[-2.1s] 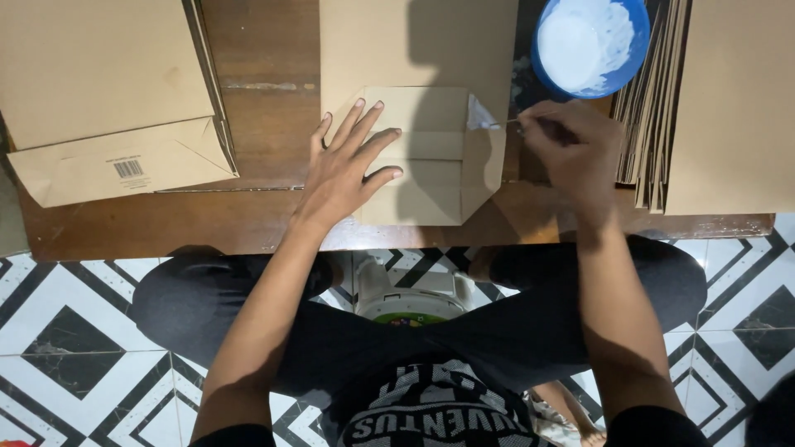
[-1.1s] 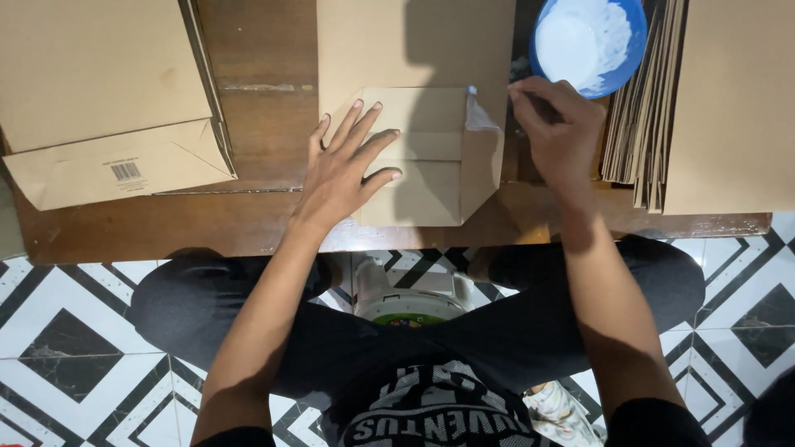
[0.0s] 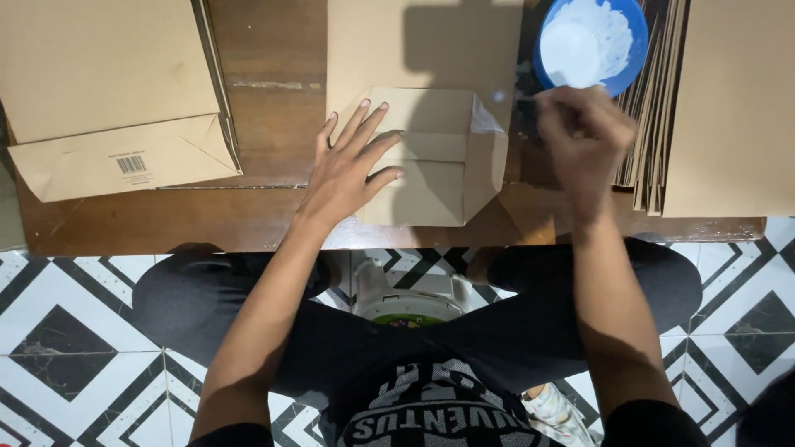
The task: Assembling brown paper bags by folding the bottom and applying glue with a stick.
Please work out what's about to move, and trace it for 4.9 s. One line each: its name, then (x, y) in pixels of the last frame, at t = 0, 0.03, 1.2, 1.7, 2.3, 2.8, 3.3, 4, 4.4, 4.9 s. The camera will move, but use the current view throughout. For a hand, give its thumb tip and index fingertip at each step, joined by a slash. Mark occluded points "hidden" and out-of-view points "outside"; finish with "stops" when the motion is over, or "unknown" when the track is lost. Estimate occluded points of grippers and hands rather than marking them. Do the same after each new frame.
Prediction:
thin wooden glue stick: (529, 98) (544, 90) (616, 68) (652, 45) (638, 48) (409, 133) (394, 136) (406, 124) (383, 135) (378, 136)
left hand: (403, 173)/(400, 138) (403, 172)/(400, 138) (356, 159)/(343, 126) (356, 159)/(343, 126) (354, 159)/(341, 124) (355, 163)/(345, 132) (355, 164)/(344, 134) (357, 164)/(337, 129) (356, 163)/(338, 126) (356, 163)/(344, 121)
right hand: (548, 97)/(545, 95) (565, 93)/(559, 90) (647, 74)/(648, 68) (700, 70)/(693, 67) (665, 79)/(653, 69) (423, 133)/(428, 131) (402, 140)/(408, 138) (411, 131)/(412, 131) (388, 138)/(392, 137) (383, 142)/(385, 141)

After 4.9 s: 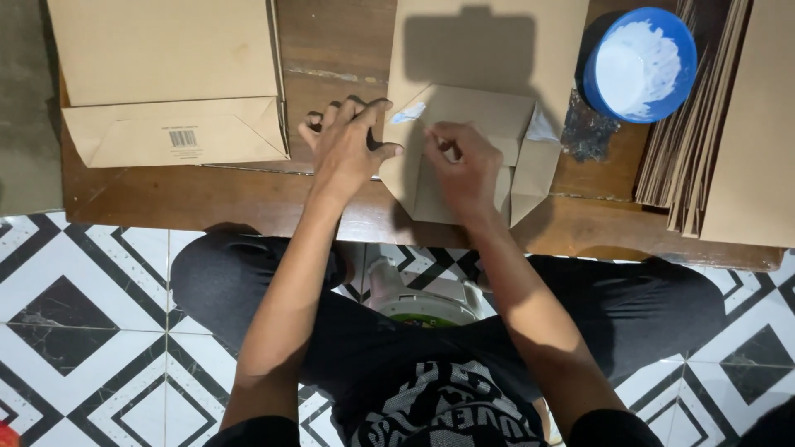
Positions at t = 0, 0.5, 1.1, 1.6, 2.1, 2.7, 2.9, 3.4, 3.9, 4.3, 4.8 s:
thin wooden glue stick: (426, 125) (458, 108) (452, 117) (462, 99) (440, 144) (440, 137) (440, 137) (432, 131) (444, 124) (426, 130) (480, 95)
right hand: (430, 132)/(433, 131) (464, 113)/(465, 110) (461, 119)/(463, 119) (469, 101)/(468, 99) (444, 147)/(445, 149) (448, 141)/(449, 143) (446, 142)/(448, 144) (431, 139)/(439, 139) (446, 133)/(450, 132) (427, 141)/(430, 143) (488, 110)/(494, 112)

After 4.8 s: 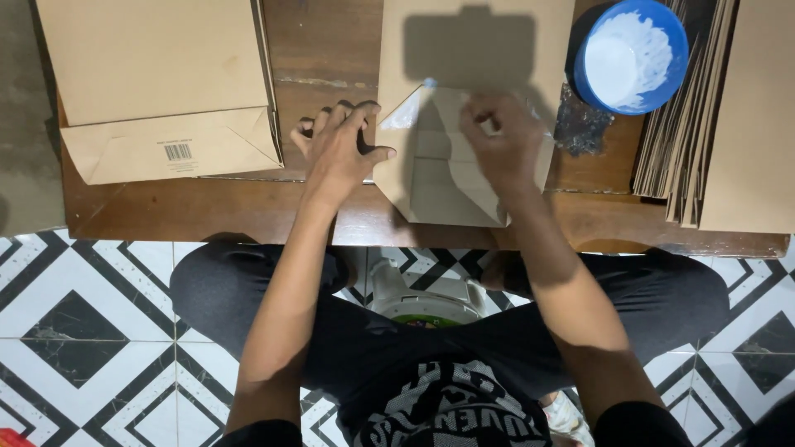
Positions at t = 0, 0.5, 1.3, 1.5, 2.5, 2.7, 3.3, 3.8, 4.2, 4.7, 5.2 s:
thin wooden glue stick: (460, 92) (695, 82) (647, 73) stops
brown paper bag: (470, 107) (475, 110) (491, 126) (488, 126) (484, 127) (485, 126) (478, 125) (482, 127) (486, 130) (476, 125) (475, 123)
left hand: (390, 156)/(377, 110) (398, 160)/(393, 109) (399, 175)/(399, 140) (399, 175)/(399, 142) (403, 181)/(400, 157) (414, 186)/(405, 161) (454, 208)/(451, 186) (450, 209)/(449, 188) (454, 209)/(454, 185) (547, 171)/(524, 177) (475, 121)/(453, 157)
right hand: (469, 106)/(474, 108) (714, 80)/(722, 75) (553, 168)/(589, 115) (538, 179)/(578, 121) (536, 216)/(534, 185) (531, 217)/(531, 185) (508, 175)/(518, 164) (464, 108)/(448, 117) (538, 111)/(528, 142) (522, 115)/(535, 146) (530, 112)/(526, 143)

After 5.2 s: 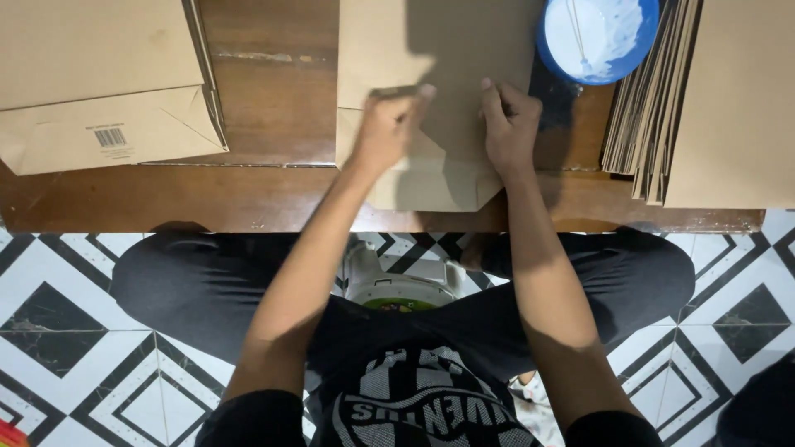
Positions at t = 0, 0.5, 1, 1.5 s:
left hand: (432, 96)/(413, 134) (353, 31)/(353, 85) (408, 59)/(420, 99) (408, 72)/(400, 119)
right hand: (487, 88)/(485, 120) (496, 62)/(488, 98) (421, 82)/(414, 97) (483, 90)/(481, 120)

